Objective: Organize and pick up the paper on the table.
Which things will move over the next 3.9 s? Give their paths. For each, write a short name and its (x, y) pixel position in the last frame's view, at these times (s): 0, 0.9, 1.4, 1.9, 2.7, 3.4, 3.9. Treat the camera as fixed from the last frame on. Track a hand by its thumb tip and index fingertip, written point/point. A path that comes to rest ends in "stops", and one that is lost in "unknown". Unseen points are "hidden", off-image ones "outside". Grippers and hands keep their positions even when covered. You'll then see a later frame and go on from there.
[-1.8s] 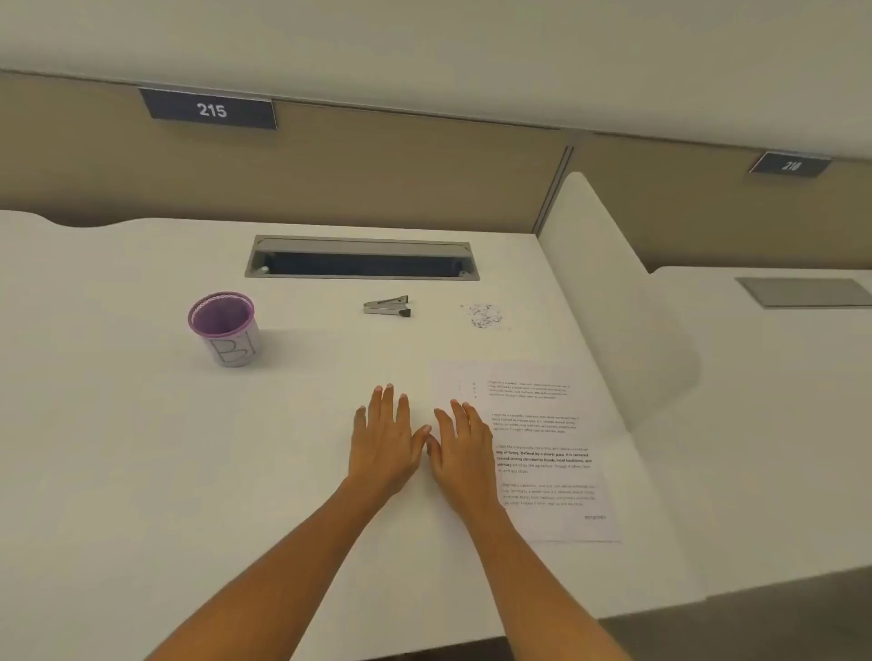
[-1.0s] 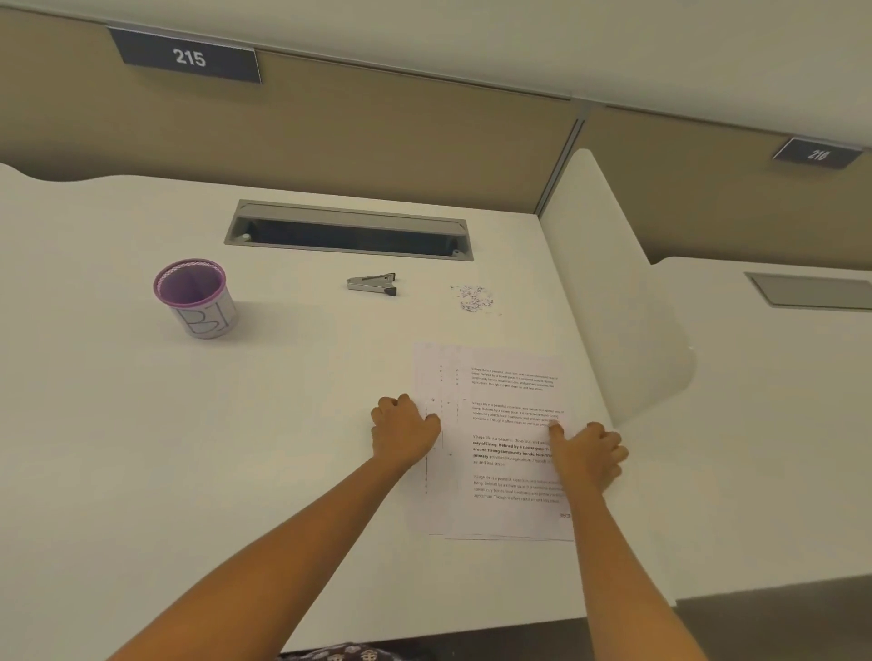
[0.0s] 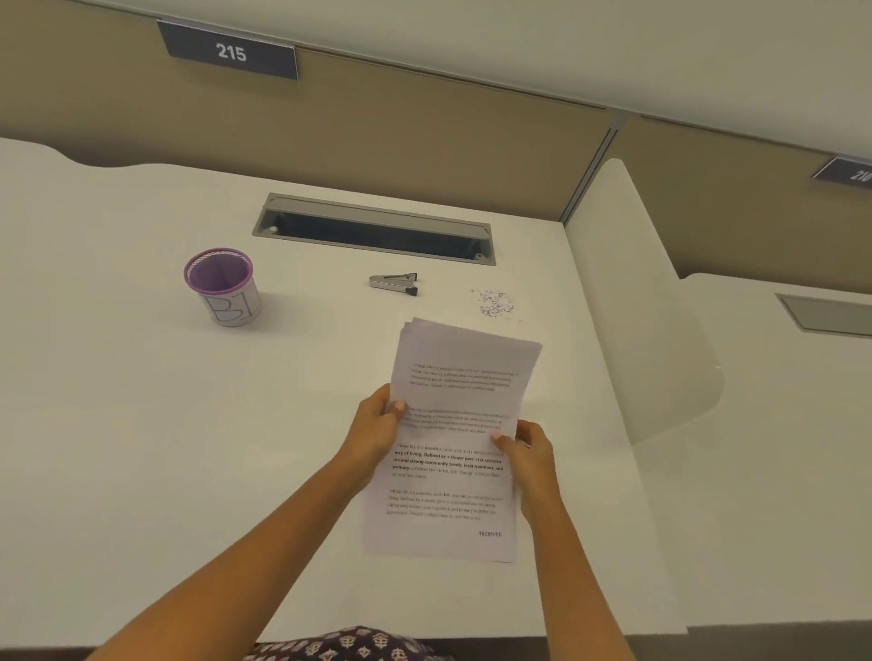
stack of printed white paper sheets: (451, 439) (316, 373) (303, 297) (283, 238) (323, 310) (315, 350) (301, 263)
left hand: (400, 400)/(415, 391) (257, 373)/(276, 345) (243, 316)/(261, 293) (258, 297)/(264, 275) (212, 298)/(227, 281) (228, 354)/(240, 339) (228, 331)/(235, 310)
right hand: (493, 434)/(507, 424) (385, 388)/(383, 362) (404, 357)/(407, 341) (382, 338)/(390, 314) (443, 342)/(439, 320) (420, 380)/(419, 357) (407, 340)/(416, 325)

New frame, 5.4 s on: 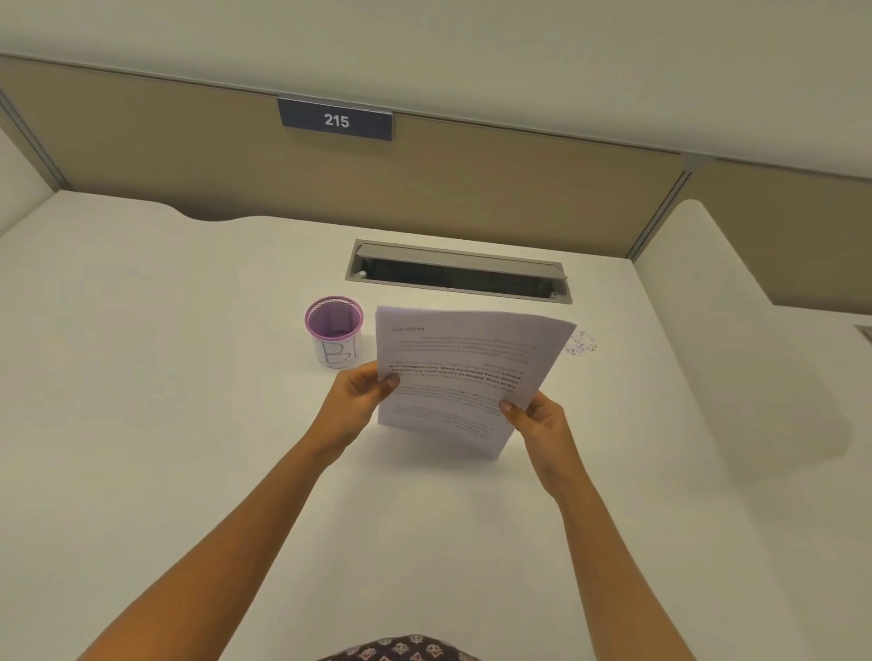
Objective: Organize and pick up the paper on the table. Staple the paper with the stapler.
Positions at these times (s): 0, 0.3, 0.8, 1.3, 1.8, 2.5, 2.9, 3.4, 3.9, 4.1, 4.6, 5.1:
stack of printed white paper sheets: (455, 380) (460, 361) (442, 317) (439, 310) (457, 356) (442, 398) (439, 411) (418, 442) (394, 424) (395, 418) (399, 415) (414, 395)
small silver stapler: (480, 322) (480, 322) (480, 322) (480, 322) (480, 322) (480, 322) (480, 322) (480, 322) (480, 322) (476, 321) (469, 312) (508, 274)
left hand: (398, 376)/(412, 355) (399, 363)/(414, 346) (384, 337)/(395, 322) (399, 360)/(404, 345) (360, 335)/(367, 314) (353, 383)/(361, 367) (346, 419)/(345, 410) (436, 348)/(432, 336) (411, 350)/(411, 364) (410, 347)/(410, 361) (410, 344)/(412, 354) (428, 315)/(435, 326)
right hand: (501, 403)/(497, 377) (507, 385)/(499, 365) (525, 375)/(524, 358) (507, 377)/(508, 355) (542, 382)/(533, 368) (528, 400)/(521, 383) (523, 380)/(513, 371) (479, 374)/(472, 373) (474, 337)/(475, 326) (480, 332)/(480, 309) (466, 316)/(472, 310) (499, 276)/(496, 265)

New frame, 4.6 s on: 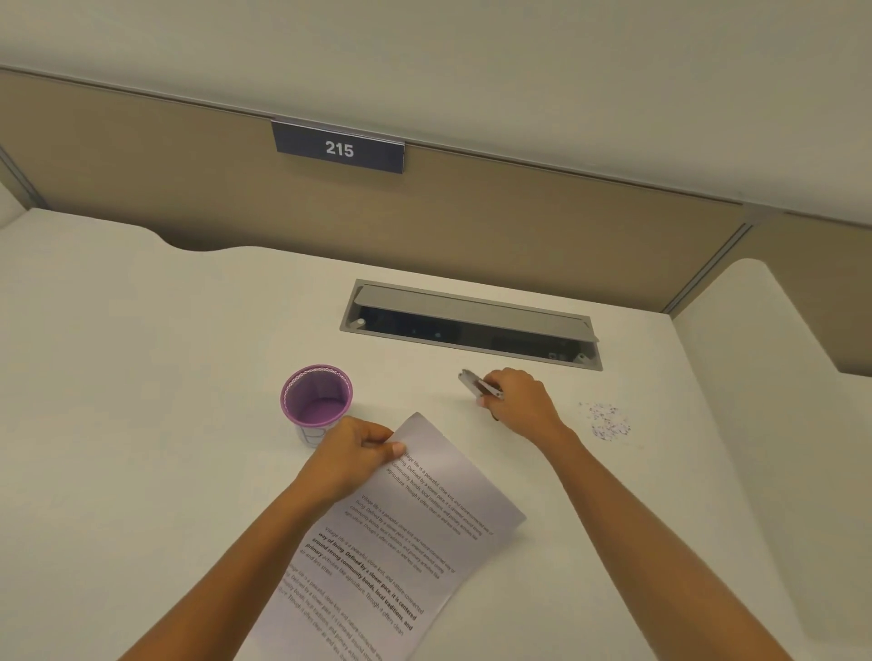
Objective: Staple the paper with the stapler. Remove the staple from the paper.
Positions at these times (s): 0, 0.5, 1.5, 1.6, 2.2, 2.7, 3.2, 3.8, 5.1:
stack of printed white paper sheets: (384, 549) (400, 569) outside outside outside (392, 660) (370, 648) (267, 652) outside
small silver stapler: (481, 387) (542, 419) (553, 532) (552, 538) (534, 521) (618, 519) (538, 482) (472, 413) hidden
left hand: (405, 446)/(407, 460) (426, 450)/(435, 460) (439, 528)/(453, 519) (437, 531)/(452, 520) (429, 535)/(441, 530) (417, 530)/(427, 512) (380, 527)/(387, 511) (260, 522)/(277, 534) (298, 530)/(316, 518)
right hand: (477, 393)/(484, 383) (533, 435)/(524, 390) (547, 563)/(519, 508) (545, 567)/(518, 510) (537, 529)/(506, 491) (587, 486)/(579, 477) (537, 461)/(515, 466) (474, 414)/(474, 404) (314, 465)/(313, 493)

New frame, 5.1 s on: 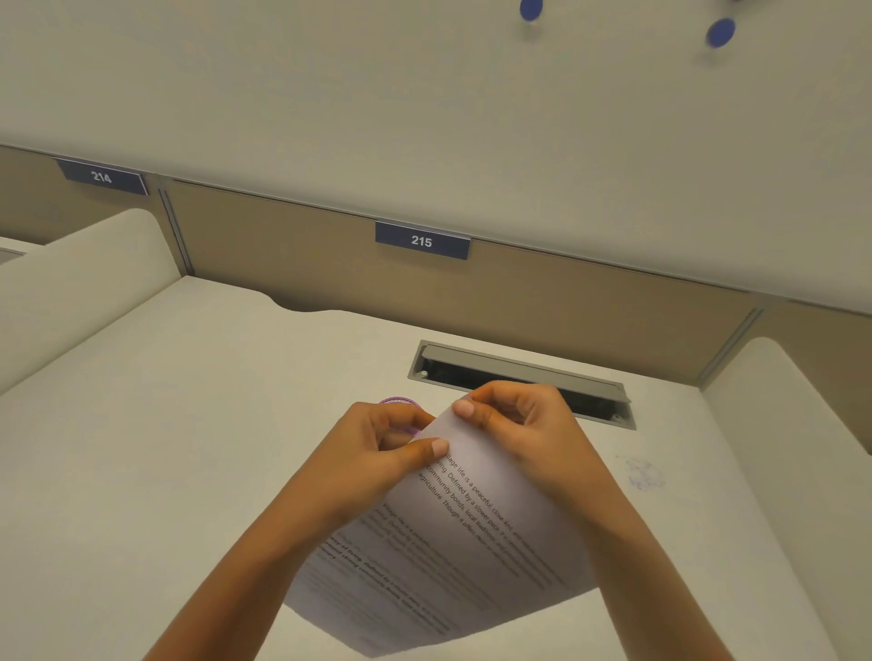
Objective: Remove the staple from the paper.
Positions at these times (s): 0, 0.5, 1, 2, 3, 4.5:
stack of printed white paper sheets: (429, 538) (400, 530) (430, 535) (439, 524) (430, 487) (450, 539)
small silver stapler: hidden (505, 437) (505, 437) hidden (520, 441) (525, 461)
left hand: (447, 436)/(451, 440) (438, 423)/(440, 416) (447, 424)/(432, 372) (440, 448)/(443, 457) (424, 422)/(431, 432) (469, 431)/(479, 390)
right hand: (459, 399)/(454, 420) (450, 402)/(453, 405) (484, 395)/(465, 393) (477, 430)/(471, 436) (513, 439)/(516, 431) (543, 454)/(516, 415)

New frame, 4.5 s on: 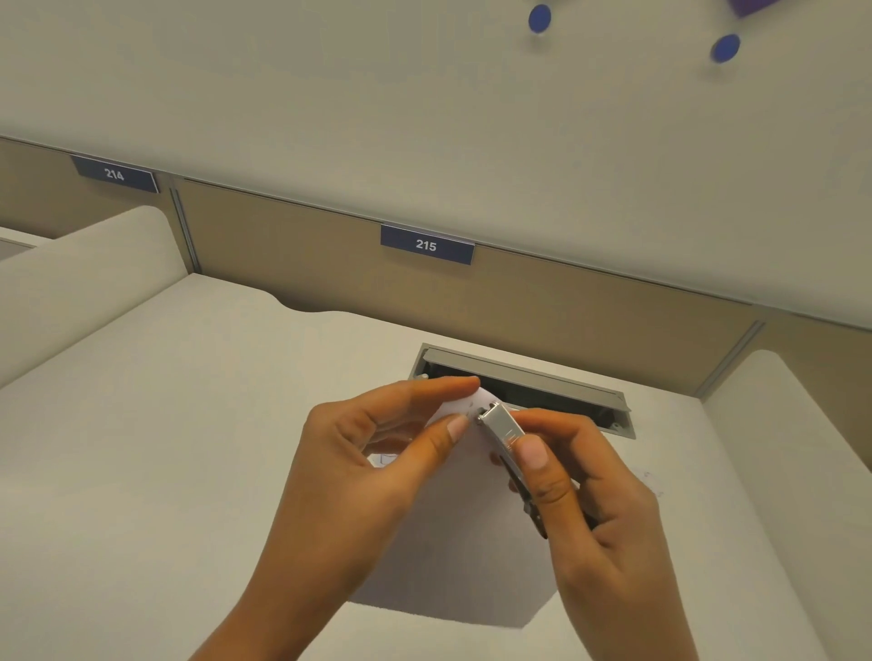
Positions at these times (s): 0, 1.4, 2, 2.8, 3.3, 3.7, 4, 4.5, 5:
stack of printed white paper sheets: (443, 532) (473, 557) (477, 549) (490, 526) (475, 566) (479, 564) (489, 568) (483, 570) (465, 556)
small silver stapler: (518, 457) (569, 465) (575, 483) (556, 491) (560, 473) (559, 470) (547, 463) (542, 465) (562, 465)
left hand: (465, 427)/(475, 388) (521, 440)/(523, 369) (514, 452)/(533, 411) (519, 450)/(530, 406) (514, 442)/(521, 395) (524, 453)/(522, 386) (519, 455)/(519, 398) (511, 451)/(506, 390) (503, 429)/(513, 384)
right hand: (536, 450)/(511, 412) (532, 475)/(541, 423) (544, 491)/(539, 432) (517, 477)/(517, 440) (526, 453)/(521, 439) (535, 465)/(526, 428) (526, 456)/(512, 432) (535, 437)/(515, 428) (529, 456)/(515, 435)

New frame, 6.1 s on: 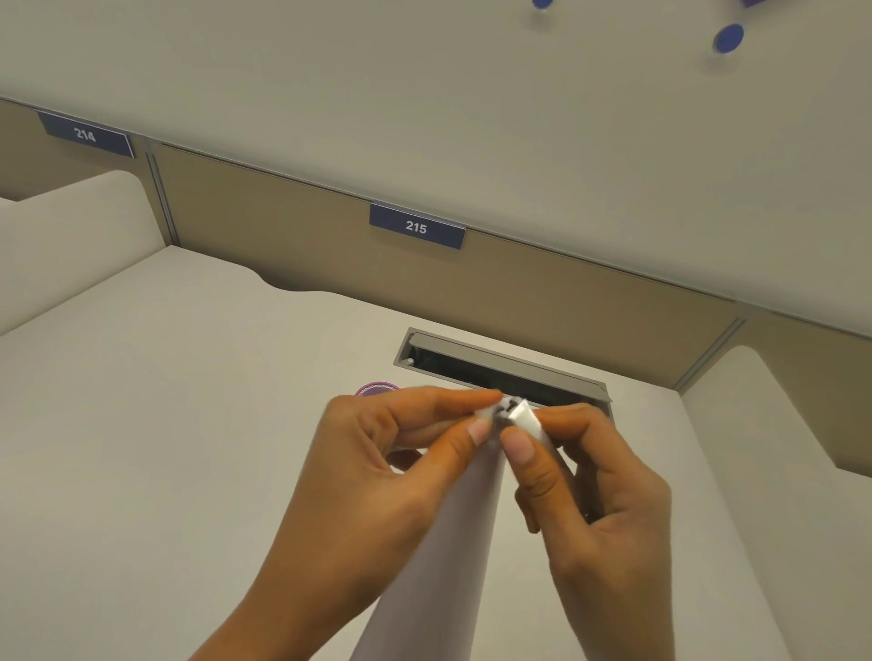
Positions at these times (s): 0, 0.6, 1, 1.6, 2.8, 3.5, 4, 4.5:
stack of printed white paper sheets: (443, 552) (448, 553) (460, 565) (442, 549) (435, 556) (428, 566) (428, 555) (416, 562)
small silver stapler: (542, 450) (543, 463) (545, 465) (540, 470) (559, 460) (564, 472) (573, 464) (566, 460)
left hand: (503, 429)/(523, 402) (487, 424)/(503, 386) (511, 443)/(522, 395) (480, 442)/(493, 395) (494, 425)/(507, 387) (490, 428)/(514, 416) (487, 423)/(511, 402) (493, 425)/(510, 404)
right hand: (520, 437)/(506, 429) (520, 456)/(520, 431) (527, 456)/(520, 434) (578, 409)/(518, 425) (512, 457)/(520, 434) (509, 487)/(516, 449) (530, 475)/(535, 428) (522, 473)/(523, 433)

